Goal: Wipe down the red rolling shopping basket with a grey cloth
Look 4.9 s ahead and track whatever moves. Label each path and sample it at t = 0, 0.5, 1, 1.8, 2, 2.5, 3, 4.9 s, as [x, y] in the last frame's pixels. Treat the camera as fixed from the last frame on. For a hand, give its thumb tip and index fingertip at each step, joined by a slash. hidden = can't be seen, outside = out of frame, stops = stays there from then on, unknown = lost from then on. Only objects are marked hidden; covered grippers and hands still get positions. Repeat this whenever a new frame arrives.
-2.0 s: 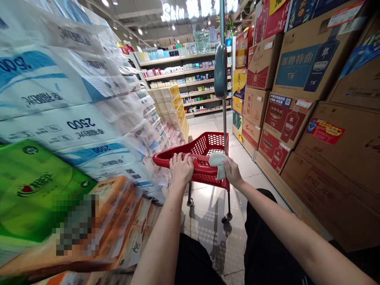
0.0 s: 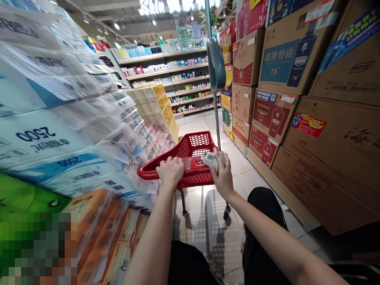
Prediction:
grey cloth: [211, 160] [217, 159] [219, 155] [205, 161] [216, 171] [212, 163] [222, 163] [209, 159]
left hand: [180, 158]/[180, 161] [179, 158]/[178, 162] [180, 158]/[179, 161] [181, 158]/[181, 161] [180, 158]/[181, 161] [179, 158]/[179, 162] [181, 158]/[181, 161] [174, 161]/[175, 170]
right hand: [213, 166]/[216, 154] [220, 154]/[221, 148] [220, 147]/[216, 146] [201, 169]/[198, 159] [201, 160]/[205, 162] [193, 161]/[198, 159] [210, 155]/[214, 160] [204, 161]/[206, 156]

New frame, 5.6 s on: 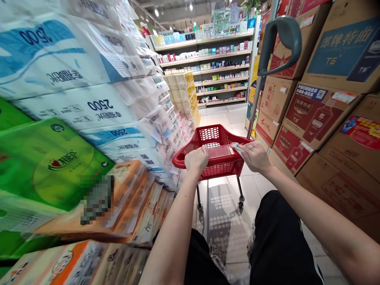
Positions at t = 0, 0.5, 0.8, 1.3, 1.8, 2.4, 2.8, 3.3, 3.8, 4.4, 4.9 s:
grey cloth: [240, 149] [240, 160] [236, 147] [253, 156] [241, 162] [234, 156] [231, 154] [237, 153] [226, 154] [224, 145] [244, 151]
right hand: [242, 150]/[240, 147] [233, 140]/[235, 149] [236, 154]/[233, 144] [242, 139]/[247, 148] [229, 142]/[234, 150] [217, 142]/[224, 147] [214, 138]/[223, 147] [219, 137]/[222, 143] [213, 141]/[219, 148] [218, 156]/[216, 145] [241, 138]/[242, 141]

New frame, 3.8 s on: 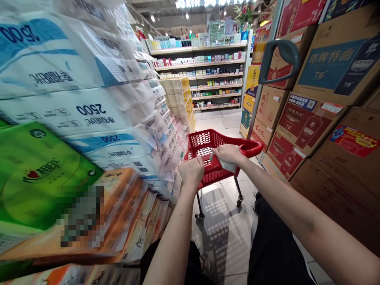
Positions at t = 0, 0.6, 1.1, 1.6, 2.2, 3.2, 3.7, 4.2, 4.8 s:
red rolling shopping basket: [214, 158] [217, 157] [216, 156] [215, 155] [216, 149] [214, 161] [211, 166] stops
grey cloth: [226, 162] [225, 153] [244, 158] [231, 161] [232, 146] [240, 158] [237, 165] [239, 167] [239, 158]
left hand: [199, 156]/[197, 164] [200, 155]/[199, 162] [201, 156]/[199, 165] [199, 155]/[197, 163] [199, 152]/[199, 158] [191, 173]/[190, 167] [84, 227]/[76, 219] [87, 226]/[79, 217] [198, 175]/[201, 178]
right hand: [213, 148]/[219, 156] [218, 164]/[216, 153] [241, 146]/[242, 148] [221, 146]/[225, 153] [228, 156]/[224, 148] [234, 152]/[228, 150] [232, 156]/[226, 154] [232, 157]/[227, 154] [234, 152]/[233, 152]

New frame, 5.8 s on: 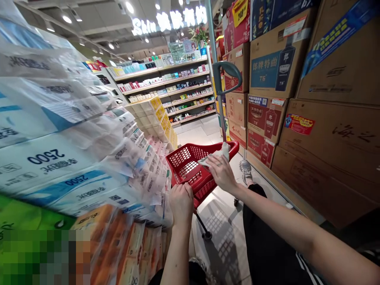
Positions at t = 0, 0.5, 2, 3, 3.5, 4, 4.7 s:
red rolling shopping basket: [195, 169] [203, 168] [198, 166] [190, 172] [190, 172] [192, 167] [193, 165]
grey cloth: [217, 155] [231, 150] [229, 150] [221, 173] [217, 178] [207, 171] [203, 172]
left hand: [188, 186]/[190, 192] [185, 187]/[188, 194] [234, 157]/[231, 151] [227, 165]/[217, 163] [220, 177]/[213, 171] [216, 180]/[216, 168] [215, 180]/[213, 170]
right hand: [211, 167]/[206, 160] [231, 150]/[225, 148] [224, 145]/[229, 150] [219, 152]/[219, 156] [212, 147]/[209, 149] [214, 147]/[215, 153] [220, 144]/[216, 156]

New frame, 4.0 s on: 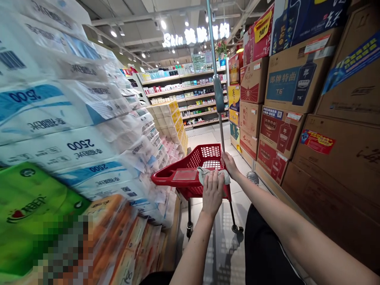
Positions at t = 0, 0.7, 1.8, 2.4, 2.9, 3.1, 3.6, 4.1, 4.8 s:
red rolling shopping basket: [199, 170] [201, 168] [204, 171] [209, 171] stops
grey cloth: [213, 176] [209, 177] [199, 177] [188, 178] [192, 172] [191, 172] [201, 177] [204, 176] [200, 183]
left hand: [221, 187]/[223, 174] [220, 186]/[219, 176] [196, 167]/[194, 174] [184, 187]/[187, 175] [195, 174]/[196, 165] [196, 176]/[197, 166] [203, 186]/[207, 171] [209, 182]/[208, 166] [195, 169]/[191, 176]
right hand: [223, 153]/[223, 159] [229, 151]/[224, 162] [230, 151]/[229, 162] [234, 149]/[234, 159] stops

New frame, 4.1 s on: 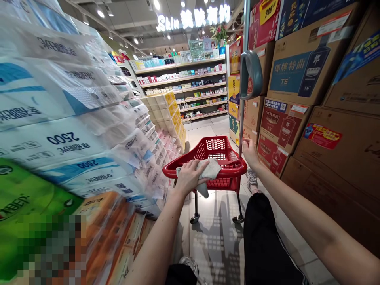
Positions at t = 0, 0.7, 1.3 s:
grey cloth: [204, 173] [200, 180] [198, 191]
left hand: [209, 179]/[208, 162] [194, 165]/[190, 173] [198, 171]/[193, 184]

